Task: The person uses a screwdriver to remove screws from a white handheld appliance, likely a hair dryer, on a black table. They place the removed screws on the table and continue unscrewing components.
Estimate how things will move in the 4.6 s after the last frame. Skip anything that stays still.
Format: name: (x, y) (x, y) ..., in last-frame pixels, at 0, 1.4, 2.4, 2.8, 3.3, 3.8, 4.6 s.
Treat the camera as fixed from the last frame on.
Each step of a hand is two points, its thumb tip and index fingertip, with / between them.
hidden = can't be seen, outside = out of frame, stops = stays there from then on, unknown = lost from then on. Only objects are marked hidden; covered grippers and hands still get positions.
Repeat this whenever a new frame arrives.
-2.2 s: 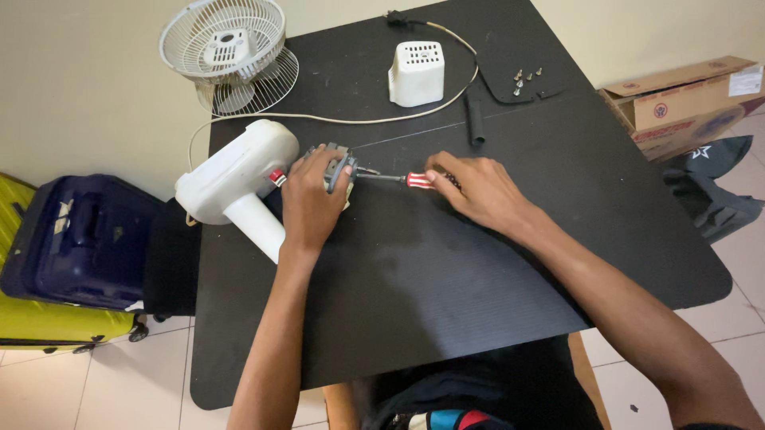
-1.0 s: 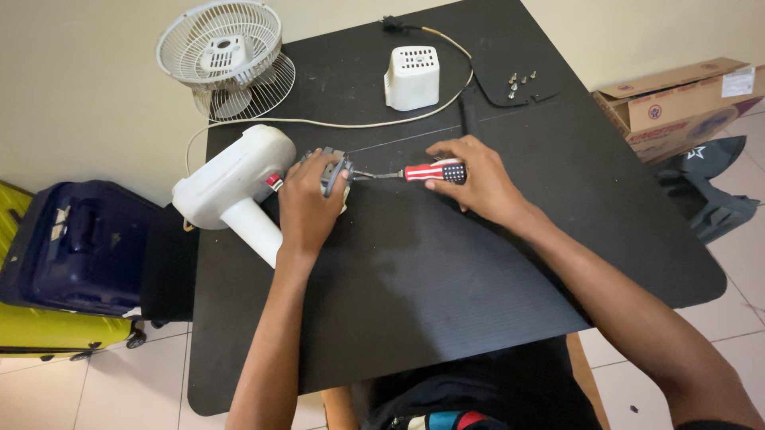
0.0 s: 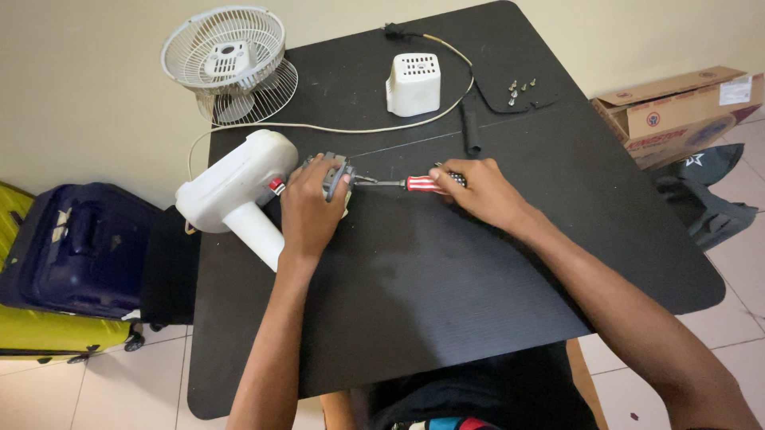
right hand: (434, 174)/(438, 186) (434, 173)/(436, 173) (432, 188)/(434, 157) (432, 188)/(435, 194) (420, 183)/(422, 185) (425, 199)/(424, 159) (429, 190)/(432, 172)

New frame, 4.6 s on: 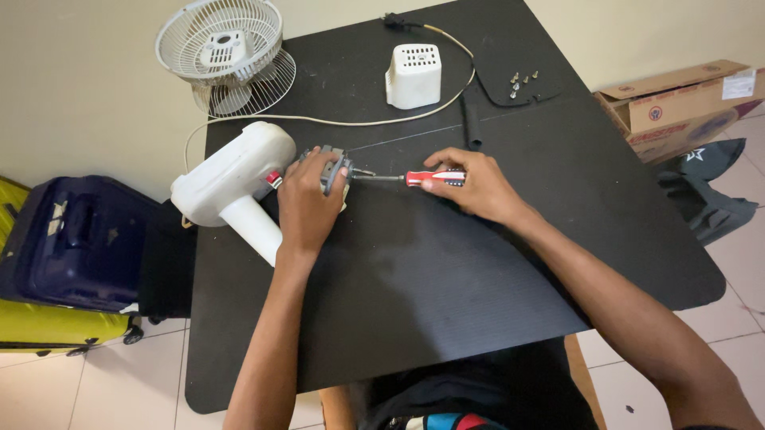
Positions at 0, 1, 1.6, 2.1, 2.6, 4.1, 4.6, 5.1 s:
left hand: (342, 171)/(334, 159) (341, 170)/(334, 158) (341, 168)/(334, 157) (341, 168)/(333, 158) (340, 168)/(335, 157) (336, 164)/(331, 157) (330, 161)/(320, 150) (326, 161)/(320, 158)
right hand: (429, 185)/(432, 167) (425, 173)/(425, 166) (432, 168)/(431, 170) (428, 175)/(429, 148) (431, 170)/(433, 148) (427, 180)/(431, 153) (440, 161)/(449, 186) (435, 170)/(435, 162)

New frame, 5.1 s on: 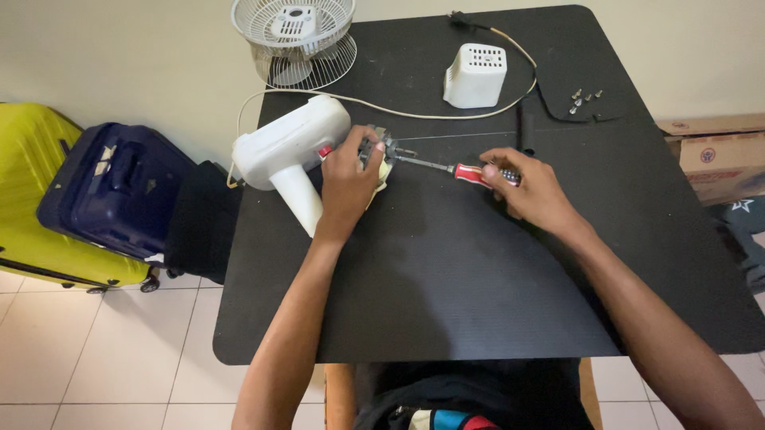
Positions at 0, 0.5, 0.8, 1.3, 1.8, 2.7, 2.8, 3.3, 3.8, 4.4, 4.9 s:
flag-patterned screwdriver: (466, 173) (464, 175) (461, 183) (460, 187) (466, 186) (464, 189) stops
left hand: (383, 145)/(377, 141) (385, 150)/(376, 145) (387, 149)/(378, 146) (391, 151)/(379, 142) stops
right hand: (485, 172)/(484, 165) (474, 191)/(478, 171) (469, 179)/(471, 181) (469, 205)/(465, 183) (466, 198)/(468, 178) (461, 196)/(469, 192) (470, 182)/(472, 196) (461, 201)/(465, 173) (468, 195)/(463, 183) (463, 191)/(464, 173) (453, 199)/(463, 193)

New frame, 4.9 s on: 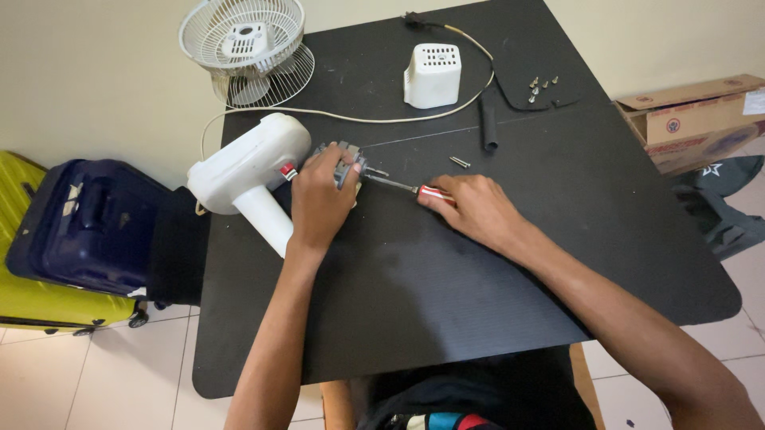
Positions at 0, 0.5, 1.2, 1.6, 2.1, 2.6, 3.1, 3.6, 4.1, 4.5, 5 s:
left hand: (356, 166)/(347, 162) (355, 166)/(346, 160) (354, 166)/(344, 159) (354, 166)/(343, 161) (356, 165)/(344, 159) (352, 162)/(343, 147) (346, 161)/(340, 156) (343, 156)/(339, 151) (346, 162)/(341, 159) (345, 153)/(341, 144) (359, 162)/(351, 150)
right hand: (424, 202)/(435, 194) (441, 197)/(438, 169) (434, 188)/(448, 194) (437, 189)/(438, 184) (431, 191)/(433, 187) (433, 200)/(439, 195) (441, 197)/(446, 195) (440, 198)/(444, 193) (443, 176)/(452, 213) (441, 198)/(442, 178) (435, 218)/(437, 193)

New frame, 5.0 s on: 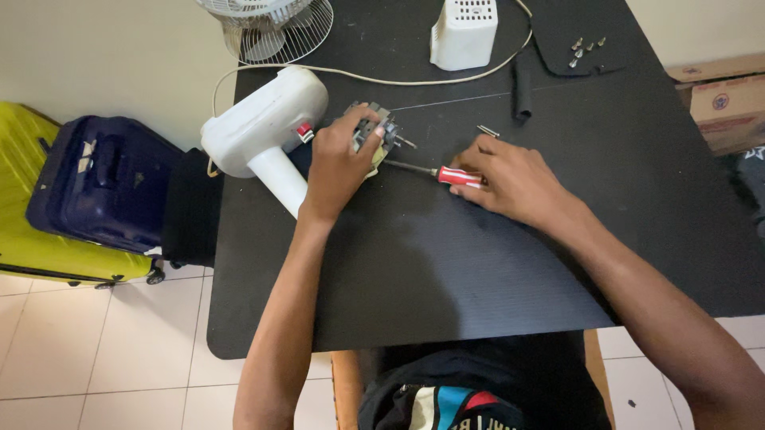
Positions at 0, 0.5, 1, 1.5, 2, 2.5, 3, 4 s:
long silver screw: hidden hidden hidden hidden hidden (442, 132) (473, 129) (481, 140)
left hand: (382, 130)/(374, 116) (382, 132)/(370, 114) (381, 133)/(365, 99) (375, 127)/(362, 101) (379, 133)/(366, 104) stops
right hand: (459, 194)/(462, 167) (438, 188)/(447, 165) (401, 162)/(416, 152) (392, 141)/(406, 143) (397, 151)/(406, 143) (452, 142)/(458, 134) (487, 140)/(488, 128) (457, 188)/(480, 166)

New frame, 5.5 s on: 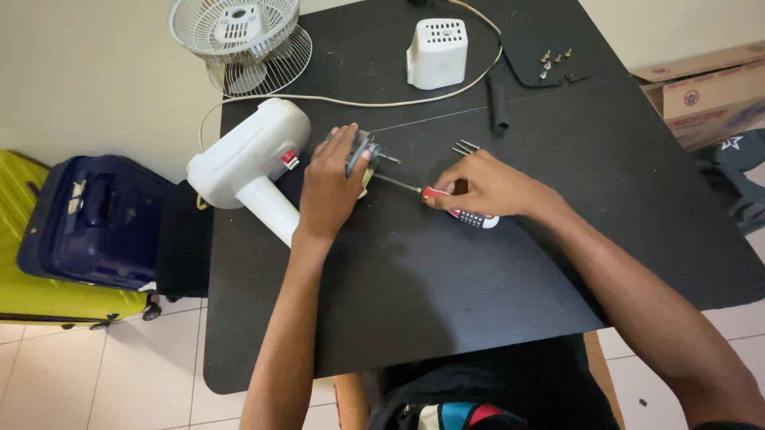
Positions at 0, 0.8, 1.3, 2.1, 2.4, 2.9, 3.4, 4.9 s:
right hand: (430, 204)/(436, 200) (418, 203)/(432, 216) (419, 204)/(431, 216) (428, 184)/(415, 195) (421, 199)/(408, 190) (423, 208)/(417, 189) (420, 185)/(420, 196) (419, 193)/(409, 182)

